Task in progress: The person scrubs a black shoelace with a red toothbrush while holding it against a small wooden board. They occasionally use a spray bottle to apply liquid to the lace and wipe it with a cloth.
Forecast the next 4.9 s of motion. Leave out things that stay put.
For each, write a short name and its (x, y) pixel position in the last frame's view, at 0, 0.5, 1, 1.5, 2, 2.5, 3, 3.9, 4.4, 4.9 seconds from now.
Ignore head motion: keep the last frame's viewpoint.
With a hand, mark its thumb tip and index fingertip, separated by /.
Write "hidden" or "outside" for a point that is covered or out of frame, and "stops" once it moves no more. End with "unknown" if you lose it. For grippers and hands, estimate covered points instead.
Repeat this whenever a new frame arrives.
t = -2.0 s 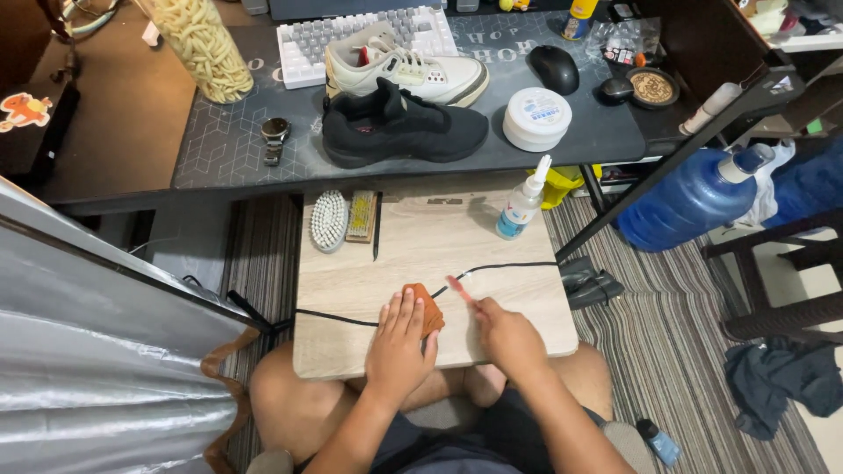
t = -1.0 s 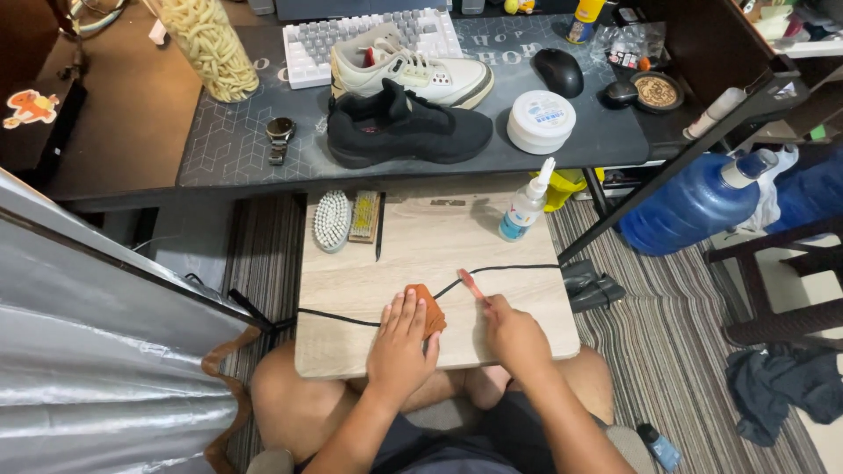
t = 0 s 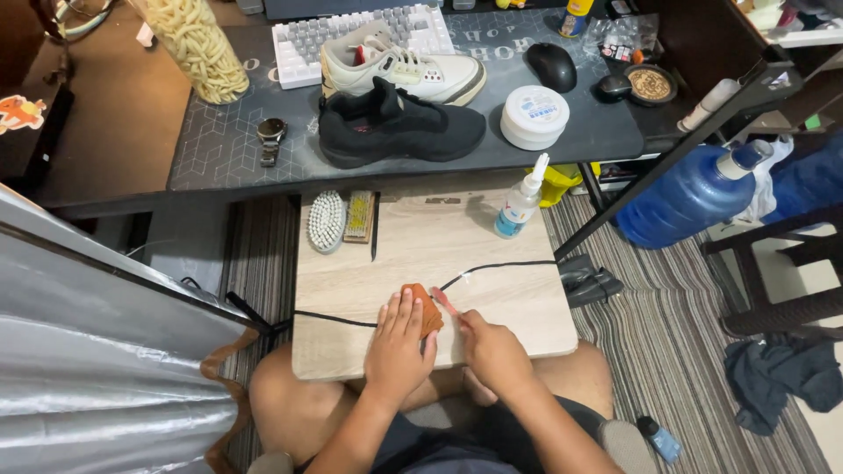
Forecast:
red toothbrush: (453, 311) (468, 296) (473, 291) (454, 307) (459, 302) (480, 291) (459, 302) (458, 302) (452, 293) (455, 307)
right hand: (468, 332)/(464, 322) (482, 314)/(482, 308) (487, 309)/(485, 304) (466, 324)/(466, 319) (473, 323)/(475, 317) (492, 312)/(493, 306) (472, 320)/(474, 316) (473, 320)/(480, 311) (468, 314)/(467, 298) (515, 275)/(510, 260)

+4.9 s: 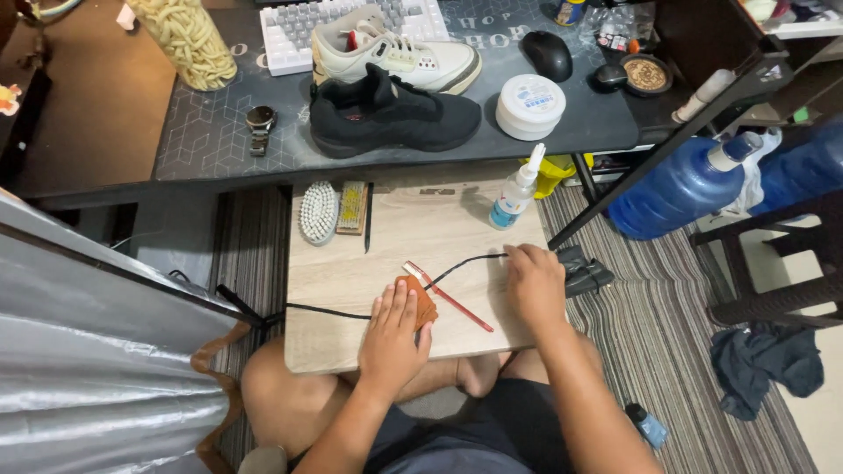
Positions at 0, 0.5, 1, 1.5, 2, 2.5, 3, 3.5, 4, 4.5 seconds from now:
right hand: (510, 267)/(505, 251) (490, 259)/(489, 259) (496, 259)/(488, 257) (491, 268)/(484, 274) (487, 272)/(480, 276) (482, 279)/(479, 282) (453, 289)/(450, 281) (451, 289)/(454, 287) (463, 287)/(465, 286) (480, 279)/(479, 282)

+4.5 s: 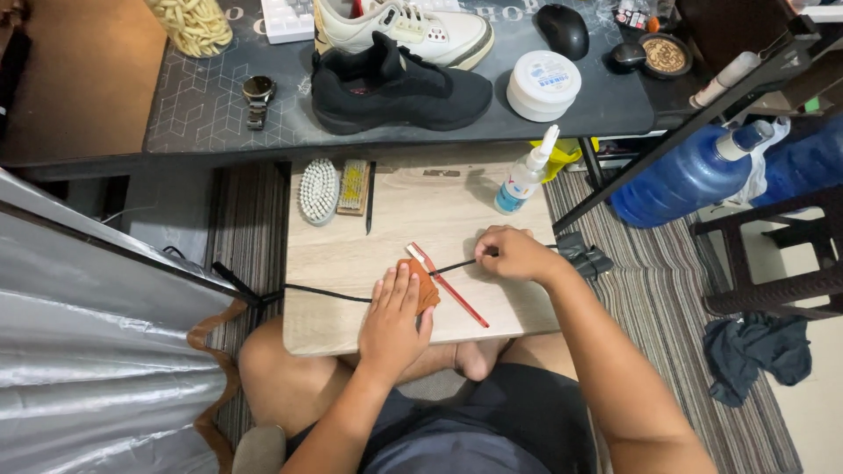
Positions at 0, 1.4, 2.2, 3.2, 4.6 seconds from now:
red toothbrush: (448, 287) (448, 287) (449, 284) (471, 287) (483, 281)
right hand: (483, 262)/(481, 264) (568, 261)/(565, 268) (451, 306)/(460, 289) (478, 331)/(471, 294) (493, 315)/(486, 301)

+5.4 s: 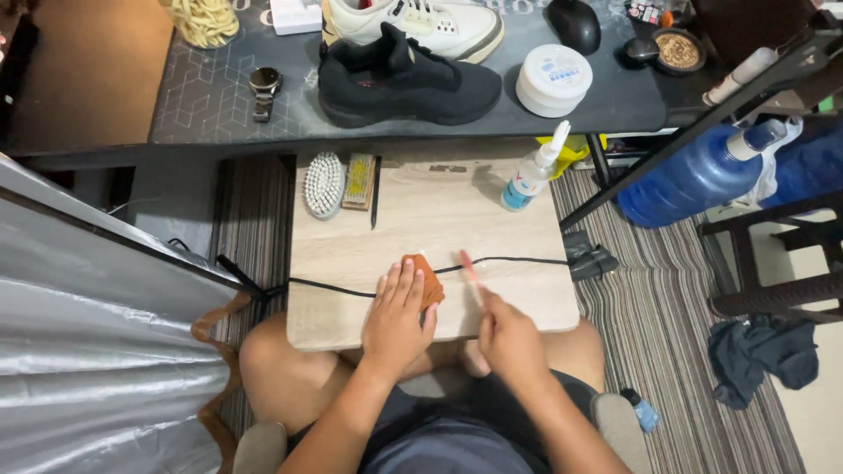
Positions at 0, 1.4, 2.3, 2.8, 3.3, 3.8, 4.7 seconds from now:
red toothbrush: (473, 276) (466, 280) (503, 256) stops
orange cloth: (425, 280) (424, 278) (422, 274) (474, 256) (477, 254) (445, 262) (483, 255)
black shoelace: (448, 269) (448, 269) (452, 265) (420, 273) (419, 274) (468, 260) (427, 269)
left hand: (433, 304)/(420, 270) (433, 302)/(418, 270) (430, 296)/(419, 269) (471, 280)/(480, 256) (484, 281)/(485, 253) (452, 289)/(452, 264) (489, 279)/(493, 258)
right hand: (489, 317)/(479, 295) (482, 312)/(473, 296) (510, 277)/(502, 276) (508, 276)/(502, 276) (511, 277)/(504, 279) stops

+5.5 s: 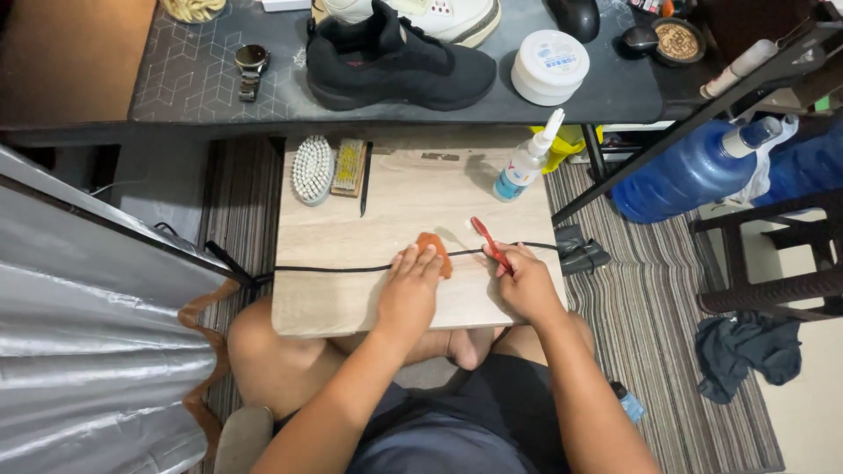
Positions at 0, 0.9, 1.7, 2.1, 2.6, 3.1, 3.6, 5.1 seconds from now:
orange cloth: (433, 253) (405, 237) (450, 277) (455, 300) (467, 295) (464, 286) (461, 267) (400, 244)
black shoelace: (456, 254) (437, 255) (443, 255) (440, 257) (435, 257) (437, 257) (468, 253) (439, 255)
left hand: (441, 278)/(440, 257) (409, 253)/(408, 236) (443, 295)/(452, 273) (454, 324)/(466, 318) (469, 304)/(462, 287) (469, 295)/(469, 281) (455, 280)/(466, 249) (390, 256)/(398, 229)

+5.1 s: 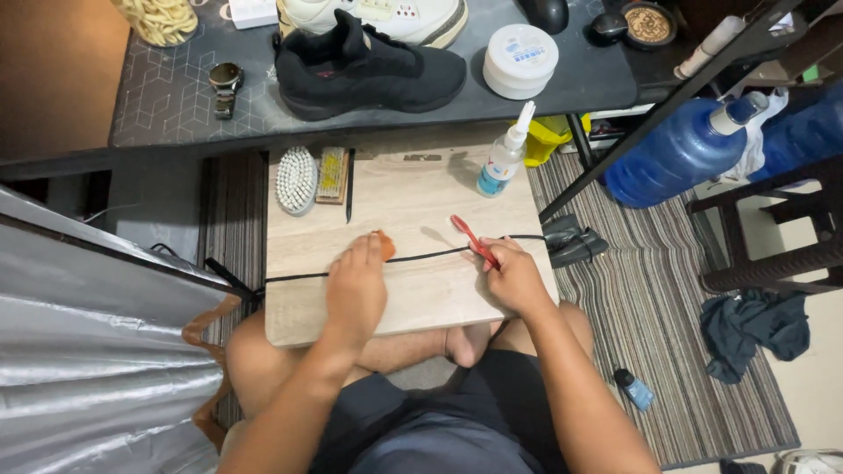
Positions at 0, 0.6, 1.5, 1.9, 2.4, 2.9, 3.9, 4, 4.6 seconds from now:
orange cloth: (382, 246) (453, 259) (462, 253) (450, 253) (414, 259) (377, 265) (428, 310) (428, 311) (418, 244)
black shoelace: (424, 255) (405, 259) (398, 262) (385, 264) (434, 256) (420, 257) (422, 258) (423, 258) (442, 253)
left hand: (373, 259)/(380, 232) (445, 270)/(446, 249) (451, 260)/(461, 241) (438, 262)/(451, 243) (399, 271)/(415, 248) (383, 284)/(373, 252) (439, 321)/(430, 297) (431, 321)/(426, 294) (431, 272)/(436, 259)

